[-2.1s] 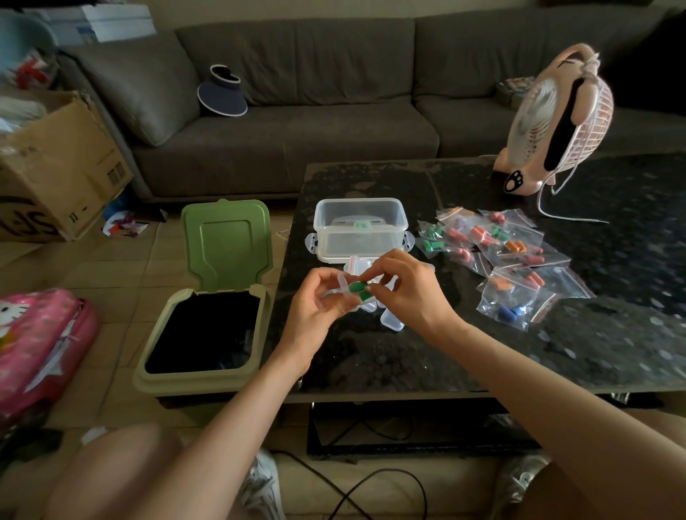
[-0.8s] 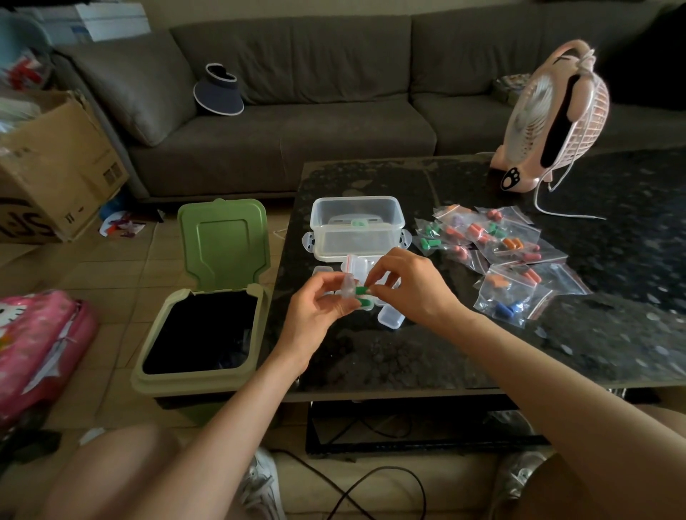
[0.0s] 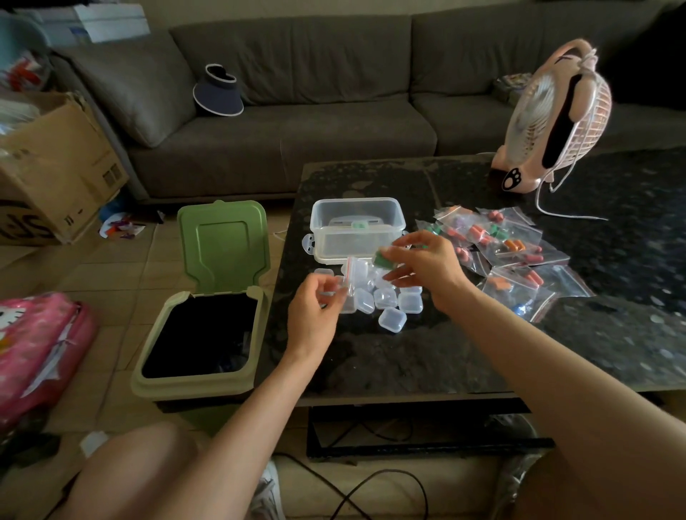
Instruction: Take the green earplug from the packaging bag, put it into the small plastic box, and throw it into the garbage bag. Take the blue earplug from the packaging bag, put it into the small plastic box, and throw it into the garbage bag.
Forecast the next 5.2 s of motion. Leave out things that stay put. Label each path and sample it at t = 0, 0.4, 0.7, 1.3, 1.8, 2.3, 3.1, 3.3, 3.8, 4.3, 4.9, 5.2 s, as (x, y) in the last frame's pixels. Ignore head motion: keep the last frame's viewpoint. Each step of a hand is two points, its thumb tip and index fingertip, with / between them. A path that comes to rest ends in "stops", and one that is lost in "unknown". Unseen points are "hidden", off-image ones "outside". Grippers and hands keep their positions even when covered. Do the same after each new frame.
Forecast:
pair of green earplugs: (383, 259) (379, 237) stops
small clear plastic box: (383, 258) (379, 237) stops
clear zip bag: (358, 271) (359, 274) (357, 262) (209, 318) hidden hidden hidden hidden hidden hidden hidden hidden
clear zip bag: (527, 306) (527, 306) (527, 306) (509, 296) (499, 291) (422, 295) (363, 335) (364, 336) (361, 344) (362, 350) (358, 363) (364, 354)
pair of blue earplugs: (521, 310) hidden hidden hidden hidden (434, 294) (356, 331) (355, 332) (354, 340) (358, 344) (362, 355) (370, 346)
pair of orange earplugs: (499, 283) (499, 283) (499, 283) (490, 286) (482, 288) (480, 290) stops
left hand: (347, 288)/(340, 282) (378, 305)/(370, 288) (364, 294)/(355, 273) (245, 326)/(218, 322) (279, 305)/(266, 290) (390, 289)/(370, 271) (366, 286)/(369, 289) (374, 292)/(369, 300) (380, 293)/(362, 303) (377, 298)/(363, 293) (369, 306)/(359, 305) (365, 291)/(362, 300)
right hand: (381, 252)/(392, 246) (382, 226)/(385, 216) (397, 241)/(392, 237) (461, 308)/(468, 270) (475, 291)/(487, 281) (416, 274)/(406, 263) (379, 295)/(378, 292) (379, 297)/(375, 281) (380, 301)/(378, 289) (382, 300)/(388, 294) (379, 305)/(386, 299) (374, 290)/(380, 290)

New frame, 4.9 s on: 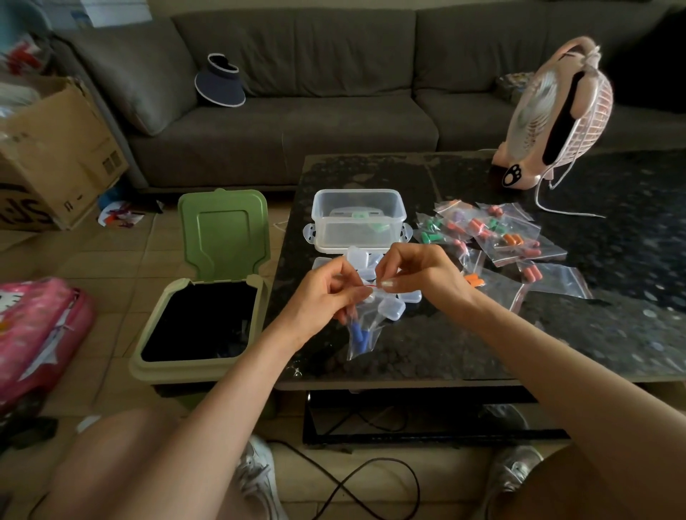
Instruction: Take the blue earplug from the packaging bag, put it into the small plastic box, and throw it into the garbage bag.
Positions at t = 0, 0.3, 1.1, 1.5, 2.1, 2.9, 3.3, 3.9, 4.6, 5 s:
clear zip bag: (364, 324) (372, 315) (368, 327) (364, 336) (352, 326) (351, 303) (348, 293) (322, 289) (312, 289) (301, 288)
pair of blue earplugs: (361, 338) (369, 330) (365, 345) (364, 353) (363, 336) (343, 323) (346, 325) (338, 328) stops
left hand: (370, 292)/(359, 291) (365, 276)/(362, 285) (364, 278)/(347, 285) (347, 297)/(343, 305) (326, 303)/(327, 317) (333, 297)/(335, 315) (334, 286)/(339, 305) (305, 283)/(310, 290) (312, 315)/(288, 289) (340, 311)/(317, 319)
right hand: (380, 291)/(387, 285) (375, 277)/(381, 277) (367, 281)/(374, 284) (370, 304)/(372, 289) (389, 324)/(382, 323) (381, 282)/(373, 275) (379, 272)/(371, 261) (389, 314)/(382, 291) (389, 314)/(380, 291) (372, 319)/(364, 291)

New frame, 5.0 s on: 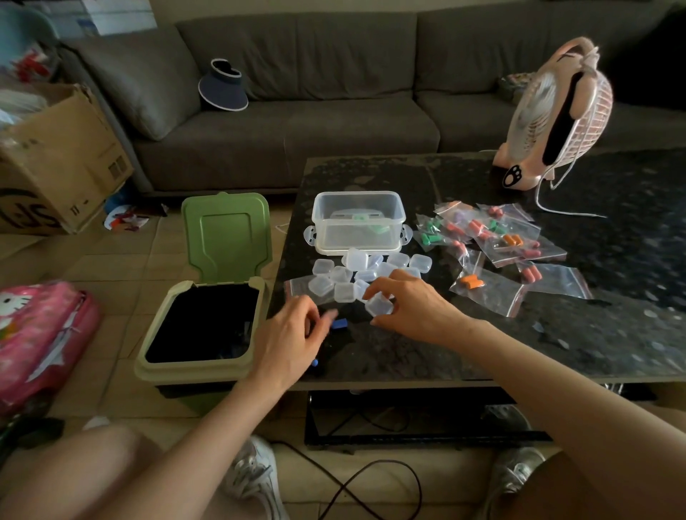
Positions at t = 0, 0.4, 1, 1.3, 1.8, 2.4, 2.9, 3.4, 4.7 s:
pair of blue earplugs: (338, 324) (322, 336) (339, 324) (335, 321) (329, 331) (329, 331) (329, 331) (329, 331) (335, 307)
small clear plastic box: (378, 306) (371, 302) (368, 307) (372, 310) (354, 299) (340, 295) (339, 297) (332, 302) (303, 276)
left hand: (338, 312)/(316, 320) (325, 356)/(311, 346) (351, 322)/(342, 316) (349, 327)/(337, 309) (345, 293)/(348, 294) (345, 300)/(348, 284) (346, 298)/(355, 297) (335, 301)/(341, 294) (302, 288)/(296, 274)
right hand: (371, 320)/(363, 293) (364, 323)/(356, 290) (362, 325)/(355, 292) (370, 327)/(361, 294) (348, 317)/(348, 286) (333, 306)/(333, 282) (334, 314)/(332, 282) (340, 295)/(331, 278) (349, 313)/(349, 313)

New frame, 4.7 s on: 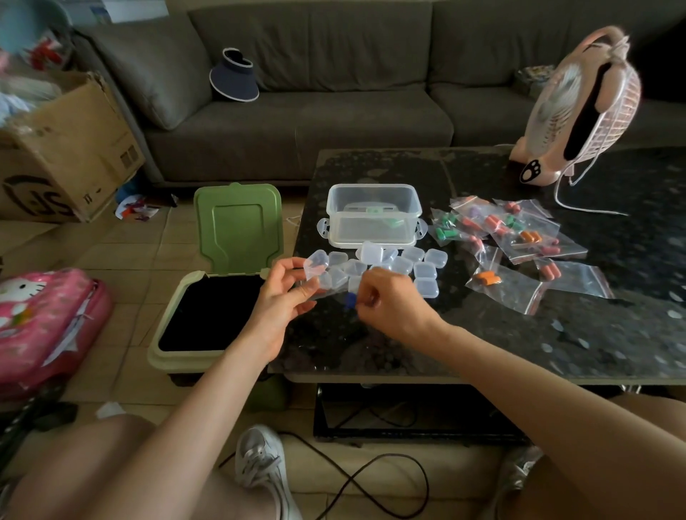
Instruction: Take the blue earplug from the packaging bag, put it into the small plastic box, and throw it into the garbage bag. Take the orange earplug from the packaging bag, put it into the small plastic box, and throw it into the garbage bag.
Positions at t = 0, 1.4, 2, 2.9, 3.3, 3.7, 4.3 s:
clear zip bag: hidden hidden (319, 278) (219, 304) hidden hidden hidden
pair of blue earplugs: (350, 300) (360, 280) (401, 207) (382, 206) stops
small clear plastic box: (318, 268) (361, 277) (402, 207) (382, 205) stops
clear zip bag: (506, 288) (506, 288) (506, 288) (506, 288) (508, 289) (496, 284) (412, 284)
left hand: (318, 280)/(312, 265) (367, 296)/(363, 258) (340, 302)/(337, 302) (257, 326)/(254, 310) (270, 306)/(274, 300) (328, 266)/(332, 255) (417, 295)/(416, 269)
right hand: (365, 306)/(365, 306) (356, 278)/(362, 271) (404, 213)/(407, 209) (406, 249)/(399, 247) (482, 289)/(495, 263) (498, 276)/(490, 267) (401, 269)/(394, 247)

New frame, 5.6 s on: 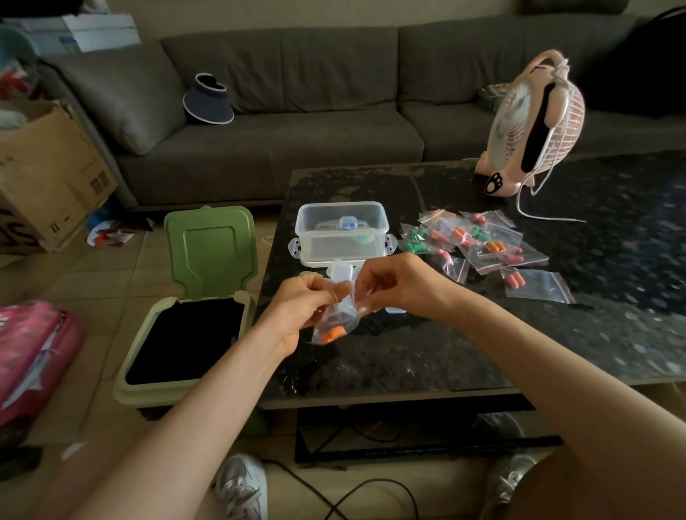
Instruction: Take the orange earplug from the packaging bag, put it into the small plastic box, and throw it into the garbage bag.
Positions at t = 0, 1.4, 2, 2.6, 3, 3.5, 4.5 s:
clear zip bag: (338, 315) (329, 335) (326, 316) (333, 315) (334, 313) (318, 301) (271, 371)
pair of orange earplugs: (332, 335) (337, 342) (350, 321) (332, 330) (327, 331) stops
small clear plastic box: (369, 300) (369, 300) (369, 300) (369, 300) (369, 300) (369, 300) (352, 300)
left hand: (354, 289)/(335, 293) (307, 311)/(318, 318) (313, 306)/(327, 310) (315, 317)/(324, 325) (320, 310)/(325, 327) (312, 308)/(322, 315) (289, 313)/(280, 315)
right hand: (360, 310)/(358, 299) (361, 372)/(354, 329) (344, 335)/(356, 309) (364, 300)/(363, 302) (362, 293)/(363, 297) (376, 272)/(365, 270) (340, 312)/(342, 283)

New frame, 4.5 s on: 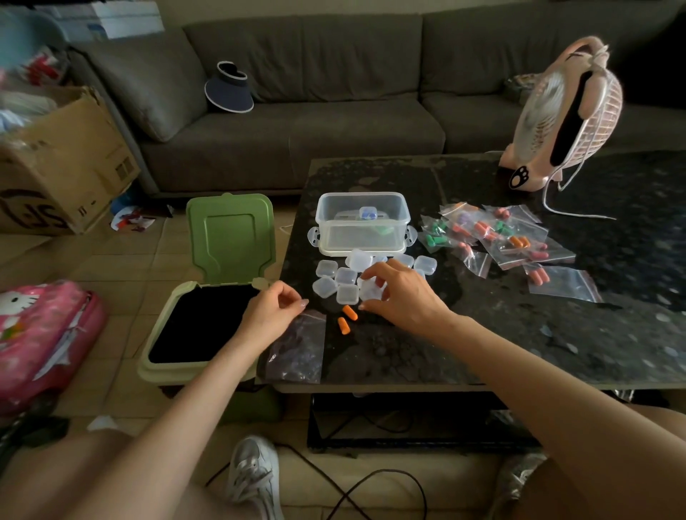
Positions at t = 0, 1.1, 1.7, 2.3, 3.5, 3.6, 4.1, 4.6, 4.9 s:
pair of orange earplugs: (346, 318) (346, 318) (346, 318) (346, 318) (338, 277) (342, 278) (357, 296) (347, 282) (346, 282)
small clear plastic box: (371, 289) (349, 285) (348, 286) (324, 276) (327, 289) (327, 288) (334, 286) stops
left hand: (307, 301)/(299, 302) (362, 292)/(356, 287) (362, 292)/(356, 288) (331, 277)/(325, 267) (336, 282)/(333, 276) (336, 278)/(333, 275) (332, 276)/(337, 274) (322, 262)/(339, 270) (323, 262)/(338, 268)
right hand: (359, 301)/(362, 273) (346, 298)/(344, 273) (343, 298)/(345, 275) (349, 306)/(352, 281) (348, 292)/(346, 284) (350, 291)/(348, 284) (358, 301)/(354, 294) (348, 287)/(345, 265) (351, 273)/(354, 272)

